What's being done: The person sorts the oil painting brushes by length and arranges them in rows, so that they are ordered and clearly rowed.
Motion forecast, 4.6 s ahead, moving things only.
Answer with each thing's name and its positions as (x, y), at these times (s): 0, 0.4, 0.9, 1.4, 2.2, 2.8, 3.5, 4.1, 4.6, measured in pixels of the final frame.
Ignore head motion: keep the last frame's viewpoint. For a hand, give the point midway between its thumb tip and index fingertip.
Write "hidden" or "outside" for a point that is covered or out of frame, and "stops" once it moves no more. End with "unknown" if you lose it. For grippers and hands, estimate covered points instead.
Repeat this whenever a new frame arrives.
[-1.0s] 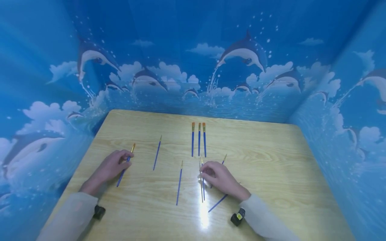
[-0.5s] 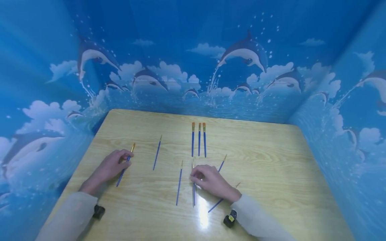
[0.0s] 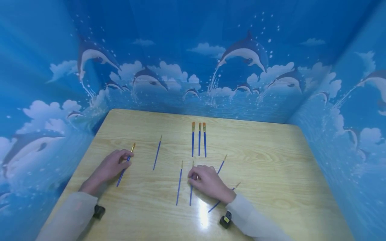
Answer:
thin blue paintbrush: (219, 171) (219, 171) (219, 171) (219, 171) (219, 172) (226, 166) (228, 159) (230, 157) (223, 161)
right hand: (187, 180) (187, 180) (193, 177) (207, 173) (217, 170) (222, 160) (225, 159) (227, 155) (219, 158)

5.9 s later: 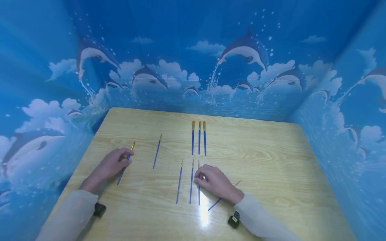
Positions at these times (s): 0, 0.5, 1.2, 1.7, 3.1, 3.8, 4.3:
thin blue paintbrush: (224, 195) (224, 195) (224, 195) (224, 195) (226, 185) (232, 175) (231, 172)
right hand: (194, 180) (193, 179) (196, 179) (209, 183) (224, 183) (228, 173) (230, 173)

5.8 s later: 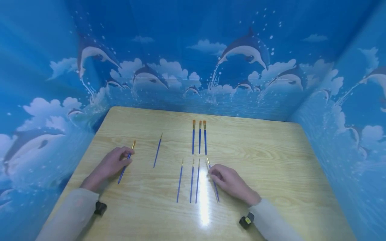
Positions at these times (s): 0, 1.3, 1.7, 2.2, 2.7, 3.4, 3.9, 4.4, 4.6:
thin blue paintbrush: (213, 179) (205, 181) stops
wide blue paintbrush: (127, 162) (127, 162) (126, 161) (125, 158) (125, 158) (135, 148) (159, 143) (179, 138) (182, 136)
left hand: (132, 157) (132, 157) (131, 157) (129, 158) (129, 157) (139, 145) (163, 140) (183, 134) (186, 132)
right hand: (209, 176) (201, 178) stops

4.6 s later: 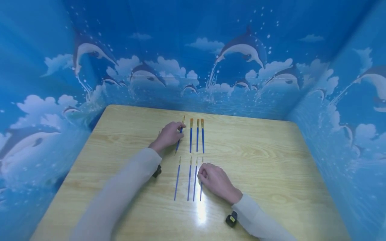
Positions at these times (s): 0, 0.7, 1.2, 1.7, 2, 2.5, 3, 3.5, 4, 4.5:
thin blue paintbrush: (155, 148) (155, 148) (155, 148) (155, 148) (155, 148) (153, 148) (150, 146) (150, 146) (149, 143) (156, 145)
left hand: (184, 131) (185, 131) (183, 132) (170, 136) (161, 141) (157, 142) (152, 145) (150, 146) (150, 142) (158, 144)

